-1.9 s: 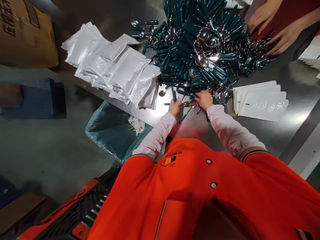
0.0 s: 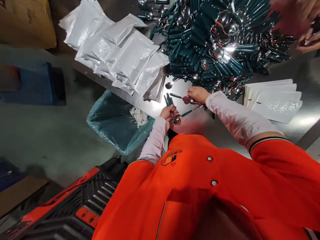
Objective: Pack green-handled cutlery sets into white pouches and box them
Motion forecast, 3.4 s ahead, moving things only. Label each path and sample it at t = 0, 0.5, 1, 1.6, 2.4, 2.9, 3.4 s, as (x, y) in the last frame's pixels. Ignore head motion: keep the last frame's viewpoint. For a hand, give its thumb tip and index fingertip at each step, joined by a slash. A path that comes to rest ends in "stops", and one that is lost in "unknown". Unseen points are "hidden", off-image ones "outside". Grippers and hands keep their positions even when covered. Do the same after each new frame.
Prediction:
bunch of green-handled spoons: (173, 110) (172, 110) (172, 107) (169, 113) (178, 113) (181, 110) (186, 114)
left hand: (176, 101)/(173, 106) (175, 105)/(174, 106) (171, 98)/(174, 104) (170, 109)/(174, 109) (184, 108)/(182, 110) (187, 106)/(182, 109) (192, 111)/(190, 112)
right hand: (190, 96)/(189, 97) (190, 102)/(188, 99) (174, 99)/(180, 104) (176, 125)/(173, 126) (191, 114)/(196, 119) (210, 108)/(206, 110) (195, 109)/(199, 109)

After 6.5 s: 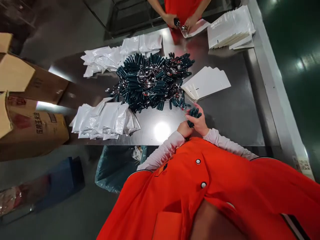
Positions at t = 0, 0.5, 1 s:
bunch of green-handled spoons: (193, 117) (189, 115) (181, 116)
left hand: (193, 129)/(193, 126) (192, 123)/(189, 120) (183, 121)/(180, 119)
right hand: (189, 119)/(196, 107) (189, 113)/(187, 105) (199, 98)/(198, 96)

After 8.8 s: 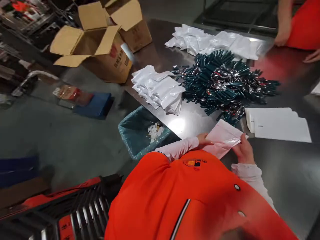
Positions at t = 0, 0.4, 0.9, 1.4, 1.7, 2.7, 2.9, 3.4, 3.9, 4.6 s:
white bubble pouch: (223, 139) (166, 84) (167, 88) stops
bunch of green-handled spoons: hidden hidden hidden hidden (221, 113) (226, 121) (229, 120) (238, 123) (231, 123) (221, 122)
left hand: (215, 140)/(213, 137) (162, 85)/(160, 79) (151, 88)/(146, 86) (166, 106)/(169, 105) (220, 116)/(217, 113) (229, 122)/(220, 121) (232, 127)/(225, 118) (232, 124)/(233, 122) unknown
right hand: (243, 130)/(234, 130) (211, 128)/(210, 127) (200, 134)/(200, 135) (218, 133)/(216, 136) (235, 120)/(235, 124) (232, 144)/(231, 144) (236, 146)/(233, 145) (241, 147)/(239, 144) (243, 139)/(240, 139) (242, 140)/(242, 138)

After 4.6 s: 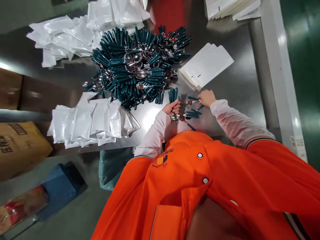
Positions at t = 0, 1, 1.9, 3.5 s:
bunch of green-handled spoons: (174, 103) (167, 108) (180, 106) (184, 109)
left hand: (178, 97)/(179, 104) (173, 103)/(172, 107) (187, 102)/(187, 106) (197, 108)/(190, 111)

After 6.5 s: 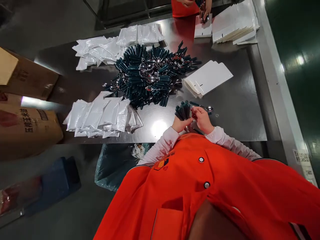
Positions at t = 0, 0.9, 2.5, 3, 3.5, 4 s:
bunch of green-handled spoons: (184, 113) hidden (167, 120) (155, 118) (163, 116) hidden
white bubble pouch: (214, 78) (214, 78) (173, 99) (181, 112) (162, 125) (167, 131)

